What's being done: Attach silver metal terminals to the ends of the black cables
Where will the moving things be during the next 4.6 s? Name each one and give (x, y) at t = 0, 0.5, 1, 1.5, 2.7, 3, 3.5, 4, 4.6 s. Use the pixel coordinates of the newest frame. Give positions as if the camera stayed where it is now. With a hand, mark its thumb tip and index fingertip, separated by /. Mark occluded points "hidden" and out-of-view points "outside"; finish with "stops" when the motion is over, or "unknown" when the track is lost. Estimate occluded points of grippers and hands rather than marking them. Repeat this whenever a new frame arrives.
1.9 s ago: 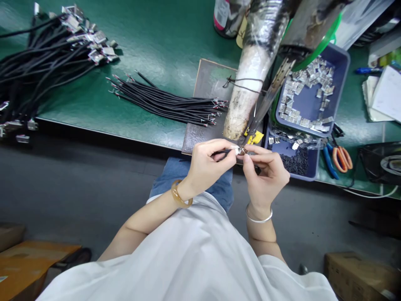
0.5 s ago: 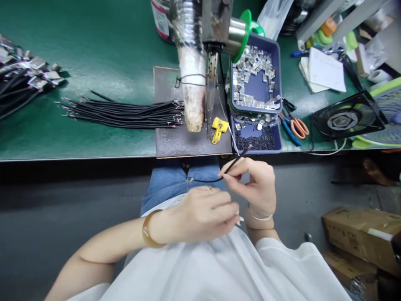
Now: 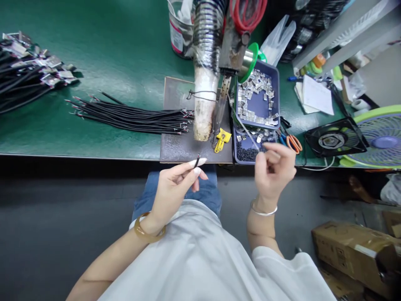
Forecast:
short black cable: (194, 168) (192, 171) (194, 166) (201, 172) (197, 166) (197, 166) (196, 169) (193, 163) (196, 156)
thin silver solder wire: (246, 131) (263, 120) (256, 114) hidden hidden hidden hidden hidden hidden
left hand: (201, 169)/(206, 163) (213, 169)/(212, 170) (212, 163)/(215, 162) (214, 170)/(220, 169) (218, 160)/(213, 166) (214, 161)/(214, 164) (214, 162)/(212, 168) (214, 160)/(213, 162) (212, 154)/(210, 158)
right hand: (258, 153)/(261, 144) (281, 109)/(281, 108) (262, 96)/(267, 96) unknown

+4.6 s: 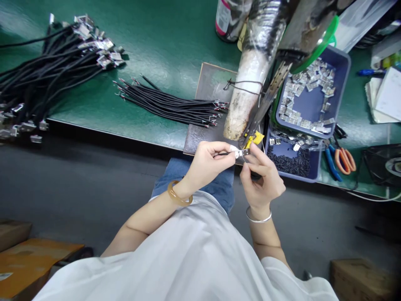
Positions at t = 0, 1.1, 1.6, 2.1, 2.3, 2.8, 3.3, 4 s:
short black cable: (221, 154) (216, 154) (217, 157) (218, 157) (230, 174) (218, 170) (214, 164) (218, 154)
silver metal terminal: (246, 152) (244, 148) (245, 150) (245, 157) (249, 166) (248, 162) (243, 156) (245, 150)
thin silver solder wire: hidden hidden hidden (257, 144) (257, 149) (263, 154) (263, 148) hidden
left hand: (239, 155)/(236, 159) (237, 150)/(242, 153) (236, 152)/(243, 155) (237, 158)/(240, 163) (239, 169)/(245, 171) (238, 169)/(233, 173) (236, 163)/(239, 166) (238, 152)/(236, 158)
right hand: (243, 165)/(243, 168) (242, 157)/(243, 156) (242, 155)/(243, 157) (247, 163)/(250, 165) (254, 160)/(258, 163) (243, 169)/(246, 165) (261, 163)/(256, 163) (243, 160)/(245, 159)

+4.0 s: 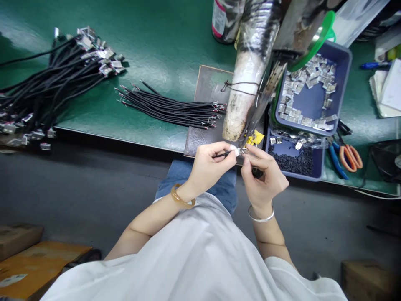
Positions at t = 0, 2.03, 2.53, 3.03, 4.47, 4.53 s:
short black cable: hidden (176, 111) hidden (192, 143) (213, 171) (212, 171)
thin silver solder wire: hidden (286, 155) (278, 157) (256, 151) (244, 156) (243, 156)
left hand: (238, 153)/(236, 159) (201, 106)/(202, 111) unknown
right hand: (244, 160)/(245, 160) (303, 222)/(288, 202) (297, 213)/(286, 194) (255, 172)/(250, 168) (239, 163)/(239, 168) (239, 162)/(239, 169)

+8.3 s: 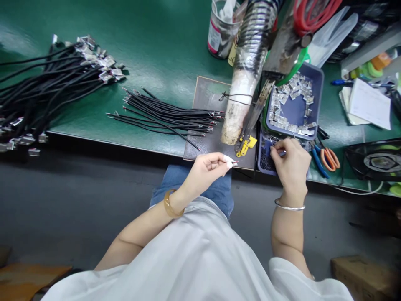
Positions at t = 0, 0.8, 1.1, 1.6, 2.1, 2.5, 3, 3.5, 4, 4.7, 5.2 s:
short black cable: (211, 166) (215, 168) (212, 167) (216, 172) (216, 173) (217, 172) (215, 164) (218, 158) stops
silver metal terminal: hidden (242, 159) (246, 158) (236, 161) (234, 161) (246, 163) (240, 158) (239, 153) stops
left hand: (237, 165)/(234, 166) (236, 165)/(234, 167) (234, 163)/(231, 168) (242, 173)/(236, 176) (242, 175)/(241, 179) (236, 174)/(238, 176) (236, 162)/(231, 168) (236, 154)/(232, 161) (236, 157)/(233, 164) (233, 154)/(233, 161) (231, 156)/(233, 162)
right hand: (274, 147)/(276, 152) (246, 168)/(246, 168) (248, 167)/(248, 165) (243, 169)/(240, 165) (240, 173)/(240, 174) (246, 170)/(248, 169) (243, 165)/(246, 166) (238, 162)/(240, 164) (237, 166)/(239, 169) (241, 159)/(242, 161) (240, 161)/(242, 163)

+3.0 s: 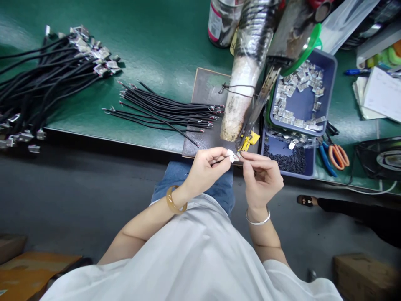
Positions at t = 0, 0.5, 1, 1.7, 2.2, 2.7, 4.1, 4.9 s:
left hand: (236, 159)/(231, 166) (236, 151)/(232, 158) (236, 154)/(233, 162) (233, 152)/(233, 159) (231, 154)/(233, 160) (234, 151)/(235, 158) (234, 153)/(238, 155) (232, 154)/(237, 157)
right hand: (244, 163)/(247, 164) (239, 160)/(240, 161) (237, 163)/(239, 167) (241, 157)/(242, 159) (240, 158)/(242, 161) (241, 157)/(242, 160) (241, 156)/(243, 159) (240, 159)/(242, 163)

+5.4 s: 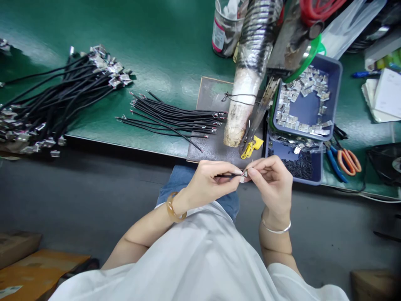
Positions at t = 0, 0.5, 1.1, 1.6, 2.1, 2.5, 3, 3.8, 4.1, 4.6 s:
short black cable: (222, 176) (216, 178) (216, 179) (221, 176) (222, 173) (224, 174) (219, 174) (219, 167) stops
silver metal terminal: (245, 173) (241, 164) (246, 175) (250, 181) (246, 162) (246, 162) (249, 172) (241, 162) (243, 158) (243, 159)
thin silver solder wire: (252, 159) (258, 155) (265, 151) (263, 141) hidden hidden hidden hidden hidden (254, 152)
left hand: (241, 177)/(243, 178) (232, 172)/(245, 165) (234, 178)/(245, 176) (247, 182)/(249, 179) (237, 171)/(237, 174) (237, 173)/(236, 176) (239, 172)/(239, 175) (234, 162)/(239, 165) (234, 159)/(238, 162) (235, 159)/(239, 162)
right hand: (246, 171)/(253, 173) (241, 175)/(240, 173) (256, 173)/(254, 178) (254, 156)/(253, 159) (252, 171)/(250, 171) (246, 170)/(241, 174) (252, 169)/(254, 163) (245, 170)/(245, 171) (244, 165)/(247, 167) (243, 165)/(244, 167)

